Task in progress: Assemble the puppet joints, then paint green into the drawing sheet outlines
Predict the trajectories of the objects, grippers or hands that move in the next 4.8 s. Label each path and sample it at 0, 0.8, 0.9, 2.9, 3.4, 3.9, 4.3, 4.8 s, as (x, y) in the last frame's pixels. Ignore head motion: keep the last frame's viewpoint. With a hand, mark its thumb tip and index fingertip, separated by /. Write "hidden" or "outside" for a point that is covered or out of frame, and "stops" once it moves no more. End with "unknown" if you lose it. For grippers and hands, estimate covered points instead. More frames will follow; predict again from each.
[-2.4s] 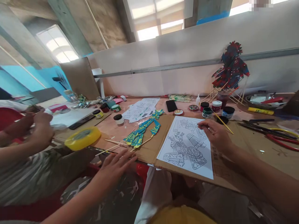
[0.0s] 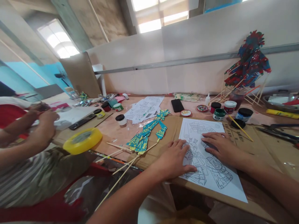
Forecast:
white line-drawing sheet: (208, 152) (202, 149) stops
yellow paintbrush: (240, 128) (240, 128) (238, 124) (239, 108) (231, 108) (239, 110) (245, 112) (256, 113)
left hand: (198, 171)/(191, 148) (202, 152)/(197, 136) (203, 153)/(197, 136) (202, 149)/(198, 149) (202, 149)/(198, 149) (202, 148)/(198, 149) (201, 147)/(198, 149) (199, 145)/(198, 145)
right hand: (205, 148)/(200, 142) (236, 124)/(239, 118) (235, 125)/(235, 118) (248, 110)/(249, 113) (246, 109)/(247, 113) unknown

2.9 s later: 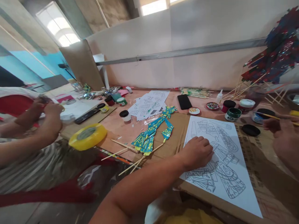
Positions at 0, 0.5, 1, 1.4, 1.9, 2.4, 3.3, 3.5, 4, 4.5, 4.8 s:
yellow paintbrush: (279, 119) (268, 119) (280, 123) (289, 126) outside outside (268, 108) (268, 107) (259, 109) stops
left hand: (213, 154)/(208, 153) (213, 154)/(208, 153) (213, 153)/(208, 153) (212, 152)/(208, 153) (209, 149)/(208, 149) (210, 149)/(208, 149) (202, 142)/(203, 145) (201, 142)/(203, 143) stops

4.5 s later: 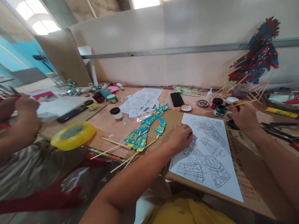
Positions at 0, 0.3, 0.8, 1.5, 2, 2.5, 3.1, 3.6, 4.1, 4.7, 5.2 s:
white line-drawing sheet: (205, 149) (205, 149) (205, 149) (204, 147) (203, 148) (203, 148) (193, 142) (199, 146) stops
yellow paintbrush: (240, 104) (241, 104) (245, 104) (256, 109) (249, 112) (243, 113) (235, 114) (239, 118) (235, 120) (237, 118) (241, 116)
left hand: (192, 135)/(192, 137) (192, 135)/(192, 137) (190, 134)/(190, 134) (198, 141)/(192, 131) (194, 138)/(195, 130) (199, 144)/(196, 131) (194, 139)/(193, 129) (201, 150)/(202, 137) (207, 158)/(205, 138) stops
right hand: (231, 106)/(232, 108) (232, 107)/(233, 108) (235, 105)/(234, 107) (242, 105)/(238, 109) (233, 109)/(231, 112) (229, 111)/(226, 114) (225, 114)/(221, 116) (229, 117)/(226, 120) (227, 120)/(223, 121) (228, 116)/(225, 120) (233, 114)/(228, 118)

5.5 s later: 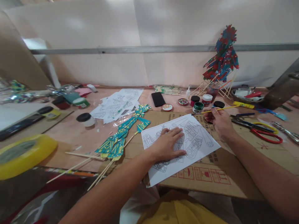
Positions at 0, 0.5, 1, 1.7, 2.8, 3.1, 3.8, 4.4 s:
yellow paintbrush: (216, 110) (213, 99) (213, 98) hidden (211, 115) stops
left hand: (186, 155)/(185, 135) (186, 155)/(185, 136) (186, 154)/(185, 135) (185, 151)/(184, 135) (183, 149)/(183, 137) stops
right hand: (212, 107)/(208, 112) (206, 100)/(204, 103) (206, 100)/(204, 102) unknown

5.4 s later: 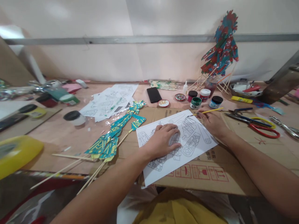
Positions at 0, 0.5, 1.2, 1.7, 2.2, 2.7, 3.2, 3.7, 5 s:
right hand: (198, 113)/(196, 117) (198, 113)/(196, 118) (198, 113)/(195, 117) (197, 114)/(194, 117) (199, 114)/(197, 118) (200, 113)/(198, 119) (202, 113)/(200, 119) stops

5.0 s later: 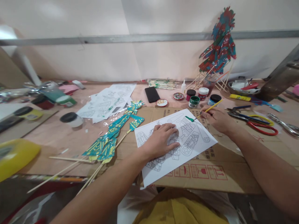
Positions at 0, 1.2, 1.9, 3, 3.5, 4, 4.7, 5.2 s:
yellow paintbrush: (208, 110) (207, 110) (208, 109) (203, 111) (209, 109) (211, 110) (208, 112) (203, 116)
left hand: (179, 145)/(179, 133) (179, 145)/(179, 133) (179, 145)/(179, 133) (179, 145)/(180, 132) (180, 146)/(179, 133) (180, 146)/(179, 133) (187, 148)/(183, 143) (183, 143)/(182, 140)
right hand: (201, 112)/(200, 118) (201, 112)/(200, 118) (200, 111)/(198, 115) (196, 112)/(192, 115) (200, 111)/(198, 114) (200, 111)/(196, 113) (198, 114)/(195, 115) (193, 118)/(191, 121)

